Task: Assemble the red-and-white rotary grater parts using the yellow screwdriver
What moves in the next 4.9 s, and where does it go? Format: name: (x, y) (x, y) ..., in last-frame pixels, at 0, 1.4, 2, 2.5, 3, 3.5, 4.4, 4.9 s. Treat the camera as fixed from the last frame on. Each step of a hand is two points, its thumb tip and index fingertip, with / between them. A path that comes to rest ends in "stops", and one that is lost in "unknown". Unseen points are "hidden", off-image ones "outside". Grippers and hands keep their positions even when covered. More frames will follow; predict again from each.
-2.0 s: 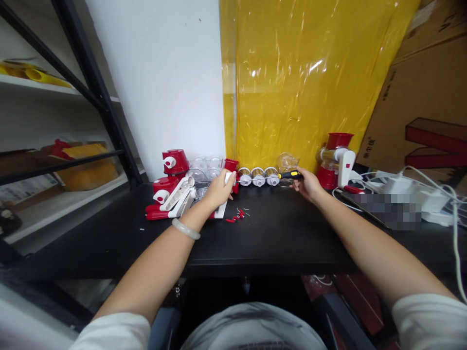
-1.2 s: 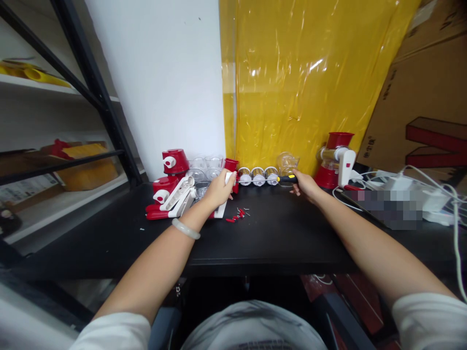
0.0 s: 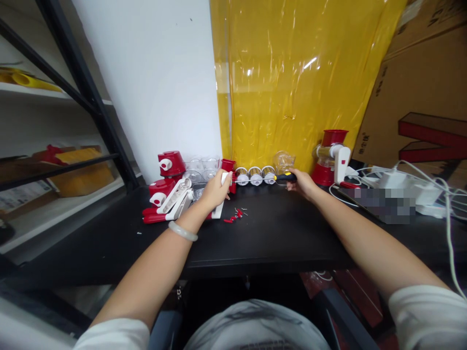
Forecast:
right hand: (288, 168)/(288, 175) (289, 164)/(289, 175) (289, 166)/(289, 174) (288, 169)/(289, 175) (280, 178)/(280, 184) (284, 169)/(291, 182) (290, 166)/(288, 171) (293, 161)/(295, 176)

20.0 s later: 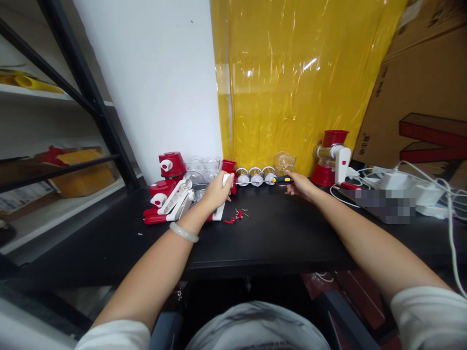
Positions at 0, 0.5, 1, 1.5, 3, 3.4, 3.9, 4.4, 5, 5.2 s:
left hand: (233, 175)/(232, 180) (234, 176)/(232, 181) (234, 176)/(233, 180) (234, 177)/(232, 183) (234, 176)/(232, 182) (235, 177)/(232, 182) (235, 178)/(233, 183) (237, 179)/(233, 186) stops

